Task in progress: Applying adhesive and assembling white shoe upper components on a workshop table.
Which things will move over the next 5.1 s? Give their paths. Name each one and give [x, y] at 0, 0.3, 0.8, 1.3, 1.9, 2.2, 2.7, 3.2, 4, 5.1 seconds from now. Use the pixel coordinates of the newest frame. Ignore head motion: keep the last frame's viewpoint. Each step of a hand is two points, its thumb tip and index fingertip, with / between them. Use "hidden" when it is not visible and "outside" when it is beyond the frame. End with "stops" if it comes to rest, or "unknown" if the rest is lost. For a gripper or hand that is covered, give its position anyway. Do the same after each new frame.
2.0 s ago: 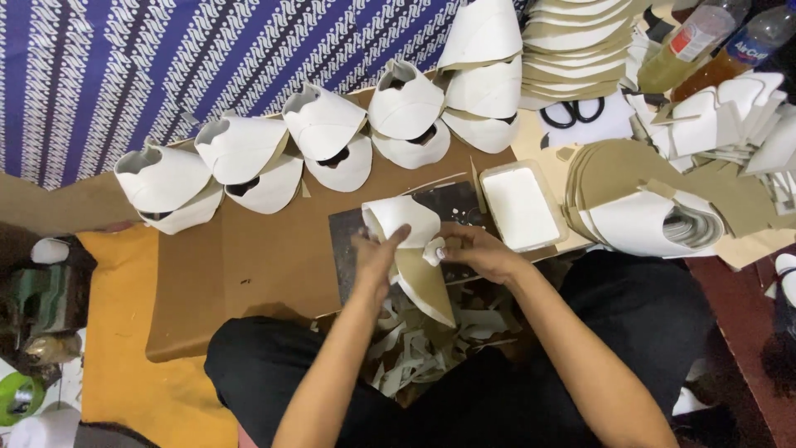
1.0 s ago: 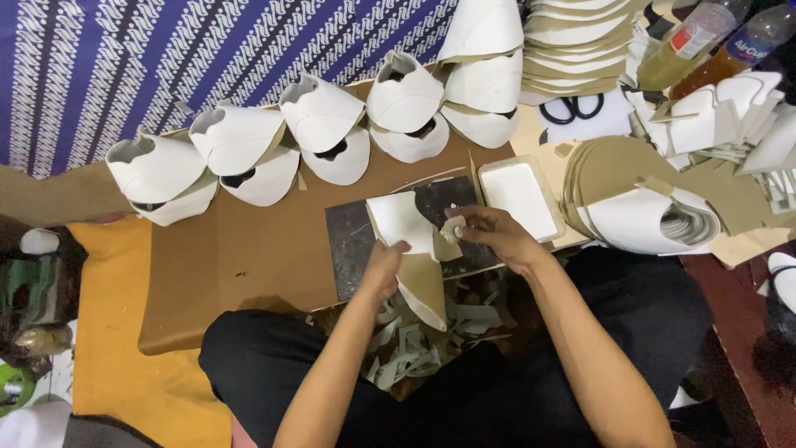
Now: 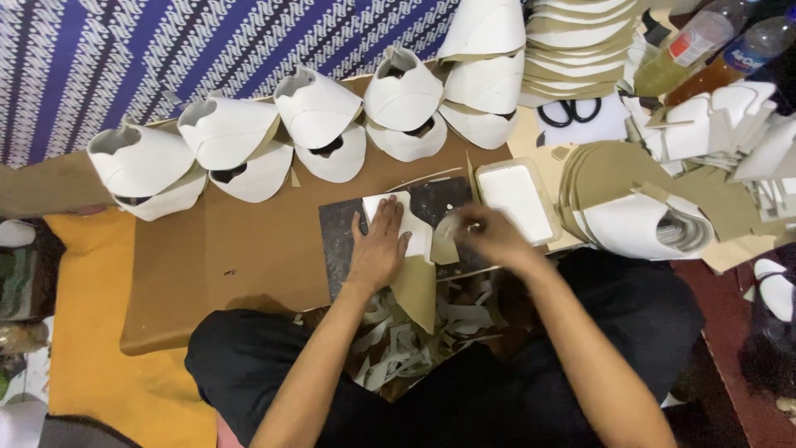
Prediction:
white shoe upper with tan lining: [412, 253] [413, 250] [417, 251] [417, 249] [412, 250] [412, 251] [416, 270] [415, 268] [411, 250] [411, 252]
small glue sponge: [450, 227] [514, 183] [512, 188] [540, 225] [405, 216] [411, 200] [388, 233] [392, 248] [433, 242] [412, 219]
left hand: [408, 232]/[401, 206] [414, 239]/[405, 211] [426, 272]/[403, 211] [423, 272]/[387, 215] stops
right hand: [452, 234]/[452, 219] [518, 195]/[514, 181] [518, 193]/[517, 185] [545, 234]/[545, 224] [410, 220]/[407, 212] [412, 206]/[413, 200] [393, 241]/[388, 231] [401, 252]/[392, 246] [440, 249]/[432, 239] [419, 220]/[412, 221]

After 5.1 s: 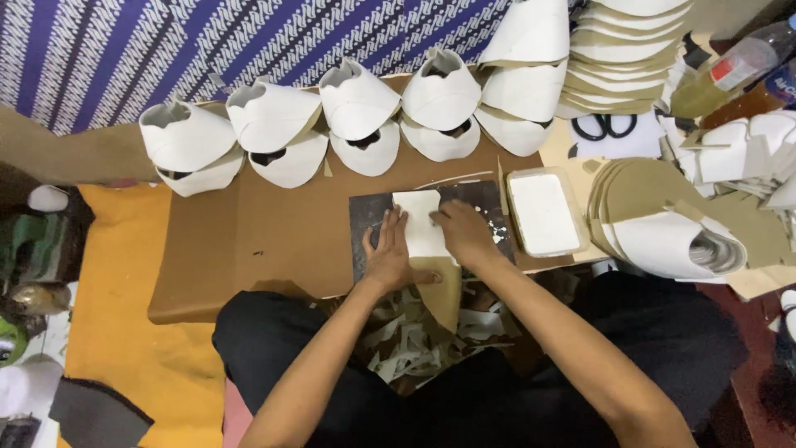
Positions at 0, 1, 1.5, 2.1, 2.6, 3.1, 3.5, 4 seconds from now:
small glue sponge: [435, 219] [430, 209] [406, 218] [454, 248] [452, 253] [453, 219] [458, 242] [454, 211]
right hand: [443, 220]/[434, 221] [432, 216]/[429, 209] [413, 225]/[408, 217] [458, 255]/[451, 245] [456, 263]/[450, 251] [457, 226]/[457, 215] [462, 248]/[457, 238] [459, 215]/[459, 207]

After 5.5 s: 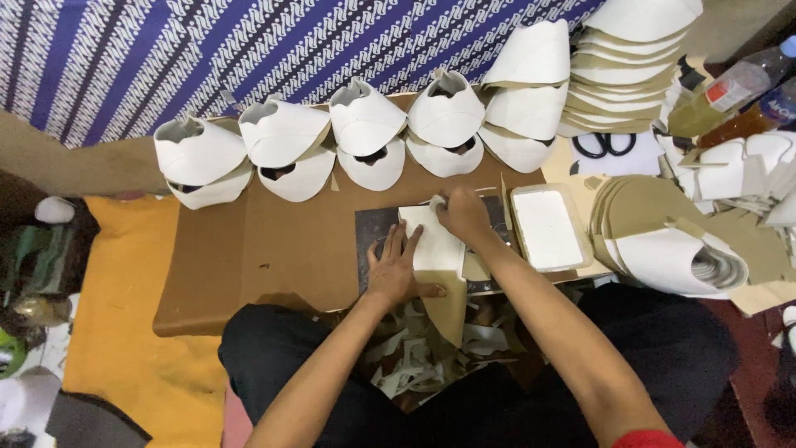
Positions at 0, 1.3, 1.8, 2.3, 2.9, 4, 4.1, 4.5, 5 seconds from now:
white shoe upper with tan lining: [439, 265] [445, 269] [447, 265] [431, 238] [432, 231] [467, 173] [487, 125] outside [457, 54]
small glue sponge: [438, 202] [460, 232] [455, 223] [456, 227] [483, 211] [451, 123] [453, 61] outside [440, 32]
left hand: [439, 294]/[420, 226] [426, 217]/[387, 212] [415, 220]/[406, 235] [386, 198]/[413, 211] [455, 247]/[442, 221] [449, 254]/[426, 212] [436, 240]/[434, 205] [386, 218]/[396, 233] [382, 213]/[417, 235]
right hand: [441, 206]/[444, 207] [467, 238]/[467, 227] [461, 228]/[456, 222] [461, 237]/[455, 212] [484, 217]/[489, 201] [470, 136]/[456, 119] [474, 65]/[456, 45] outside [452, 33]/[437, 24]

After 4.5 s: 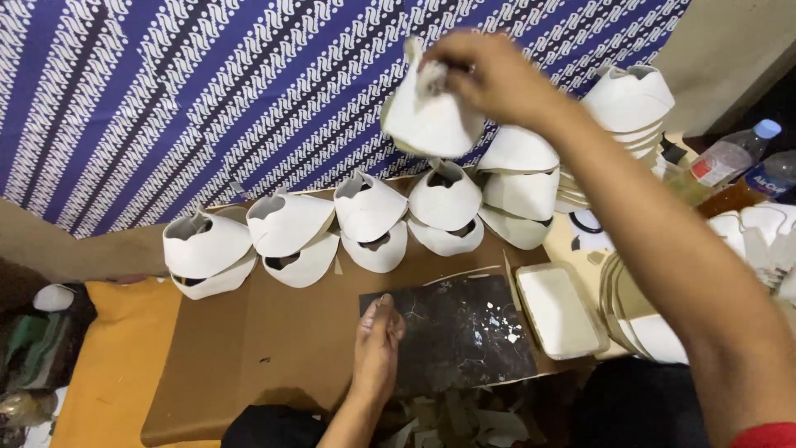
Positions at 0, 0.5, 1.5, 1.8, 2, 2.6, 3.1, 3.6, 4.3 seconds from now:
white shoe upper with tan lining: [430, 112] [444, 158] stops
small glue sponge: [432, 78] [429, 131] [489, 241] [473, 303] [471, 301] [455, 293] stops
left hand: [383, 301]/[392, 317] [379, 295]/[413, 315] [434, 312]/[443, 312] [488, 324]/[475, 293] [485, 330]/[476, 290] [461, 297]/[447, 285] [463, 292]/[457, 282] [454, 292]/[448, 281] [447, 294]/[446, 286]
right hand: [446, 74]/[424, 62] [441, 132]/[427, 125] [498, 251]/[493, 236] [480, 309]/[481, 292] [482, 303]/[481, 298] [476, 310]/[473, 300] [468, 303]/[463, 293] [469, 293]/[459, 296] [471, 291]/[471, 284]

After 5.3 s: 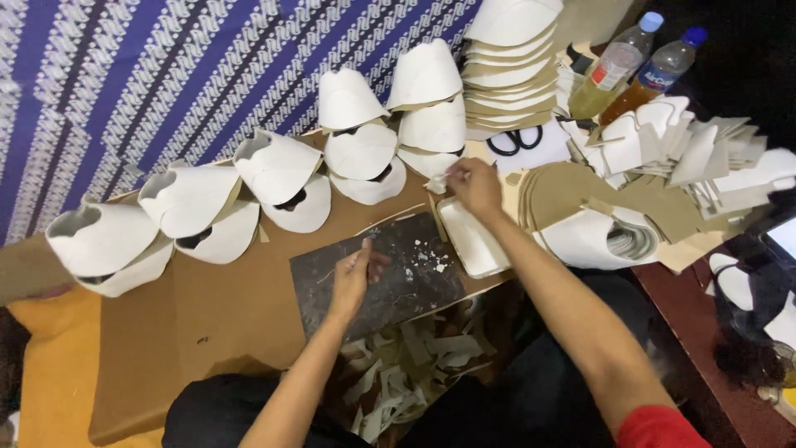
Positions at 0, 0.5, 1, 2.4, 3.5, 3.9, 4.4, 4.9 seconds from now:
nested stack of white and tan shoe uppers: [585, 219] [585, 219] [585, 219] [587, 201] [619, 159] [608, 183] [586, 212] [559, 212]
bunch of tan rectangular sheets: hidden hidden hidden hidden hidden [564, 246] [463, 232] [361, 283]
left hand: [367, 242]/[386, 260] [390, 261]/[385, 254] [383, 253]/[387, 242] [580, 270]/[566, 223] [564, 198]/[553, 201] [574, 258]/[545, 252] [453, 268]/[441, 240] [352, 308]/[343, 292]
right hand: [448, 183]/[449, 175] [469, 173]/[466, 165] [651, 189]/[663, 202] [604, 235]/[616, 175] [602, 199]/[651, 158] [580, 219]/[613, 184] [561, 255]/[570, 232] [554, 260]/[587, 190]

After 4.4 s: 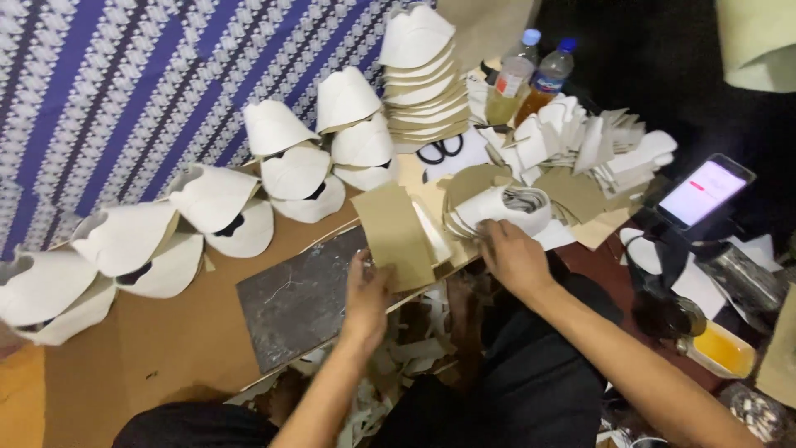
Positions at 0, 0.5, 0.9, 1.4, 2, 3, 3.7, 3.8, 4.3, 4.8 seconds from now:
nested stack of white and tan shoe uppers: [498, 205] [480, 210] [481, 208] [473, 196] [491, 176] [462, 182] [454, 181] [452, 178] [456, 187] [449, 186]
bunch of tan rectangular sheets: [394, 236] [310, 302] [315, 299] [320, 301] [317, 299] [316, 285] [302, 286] [301, 285] [309, 293] [307, 273]
left hand: [388, 271]/[377, 247] [302, 327]/[293, 314] [305, 323]/[299, 312] [309, 322]/[303, 312] [308, 320]/[301, 310] [306, 313]/[290, 305] [325, 298]/[278, 291] [324, 297]/[276, 289] [296, 297]/[284, 296] [305, 263]/[294, 256]
right hand: [483, 246]/[487, 225] [482, 253]/[500, 188] [496, 225]/[505, 187] [474, 214]/[489, 179] [511, 191]/[521, 151] [470, 226]/[471, 163] [449, 225]/[445, 185] [453, 233]/[443, 187] [450, 219]/[463, 173] [322, 274]/[322, 220]

